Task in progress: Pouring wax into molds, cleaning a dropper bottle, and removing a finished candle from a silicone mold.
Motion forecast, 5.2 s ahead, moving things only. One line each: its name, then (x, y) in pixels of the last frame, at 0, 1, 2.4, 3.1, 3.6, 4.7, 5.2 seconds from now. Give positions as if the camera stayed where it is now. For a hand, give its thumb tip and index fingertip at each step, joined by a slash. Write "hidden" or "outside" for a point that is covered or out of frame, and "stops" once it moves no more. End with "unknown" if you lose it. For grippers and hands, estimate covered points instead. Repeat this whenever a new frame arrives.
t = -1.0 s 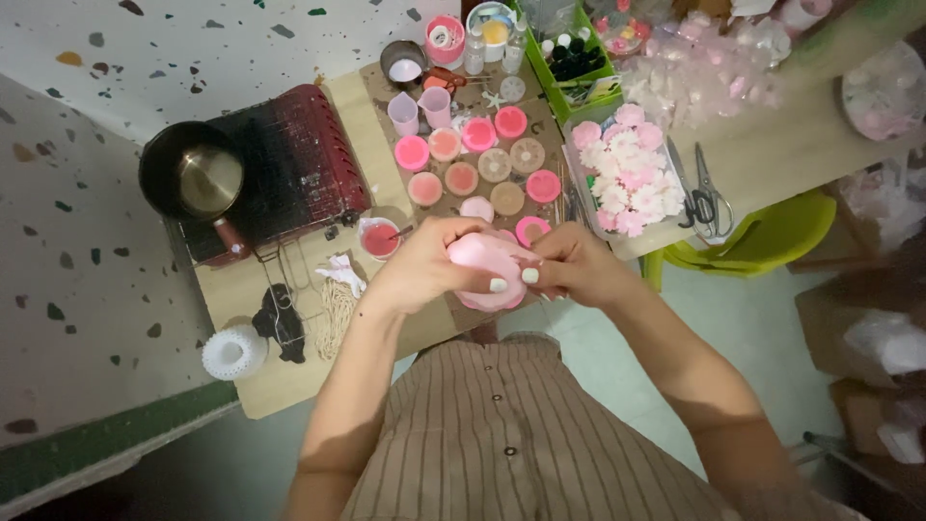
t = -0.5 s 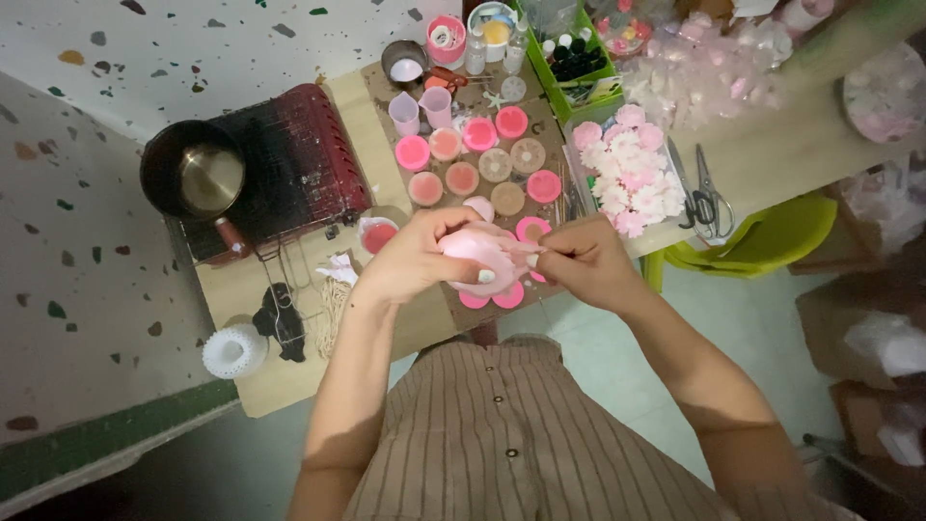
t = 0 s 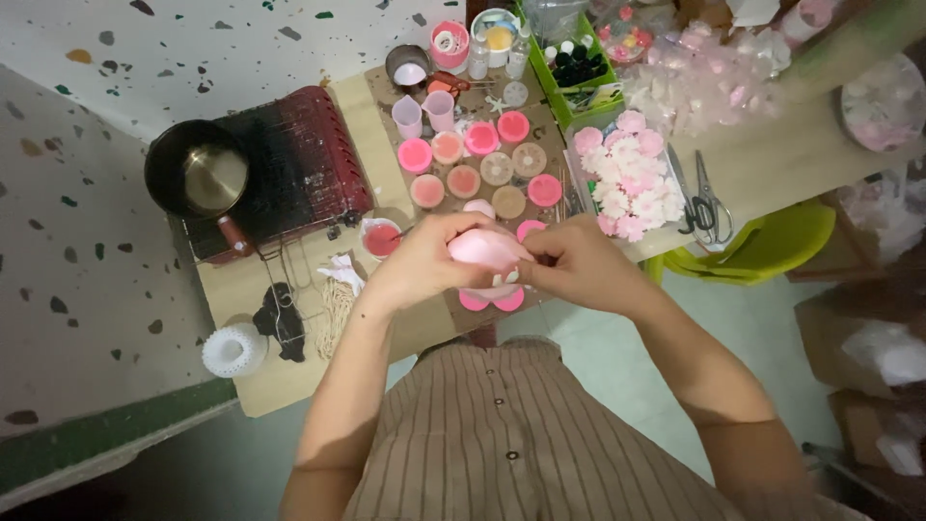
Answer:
pink silicone mold with candle inside: (488, 258) (494, 279) (479, 250) (477, 260) (476, 255) (469, 267) (486, 311)
left hand: (495, 280)/(506, 244) (477, 298)/(507, 262) (484, 260)/(493, 226) (474, 266)/(497, 247) (484, 276)/(497, 241) (472, 289)/(493, 247) (462, 339)/(495, 299)
right hand: (514, 268)/(541, 269) (551, 308)/(574, 299) (505, 283)/(520, 272) (530, 292)/(538, 303) (504, 283)/(535, 278) (488, 311)/(517, 286) (520, 331)/(558, 318)

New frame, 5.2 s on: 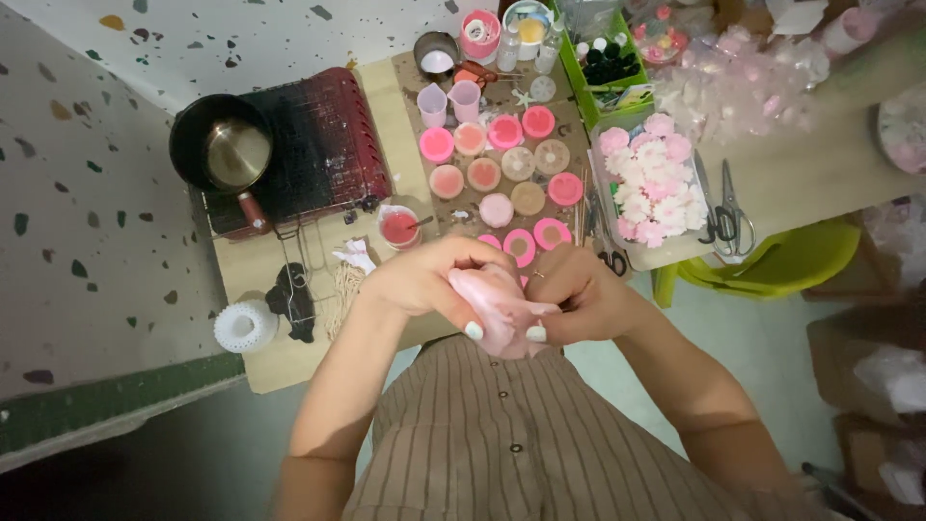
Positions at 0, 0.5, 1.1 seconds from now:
pink silicone mold with candle inside: (501, 308) (509, 313) (480, 241)
left hand: (475, 335)/(510, 296) (471, 335)/(515, 294) (480, 257)/(509, 233)
right hand: (533, 330)/(573, 319) (555, 328)/(573, 327) (507, 292)/(528, 281)

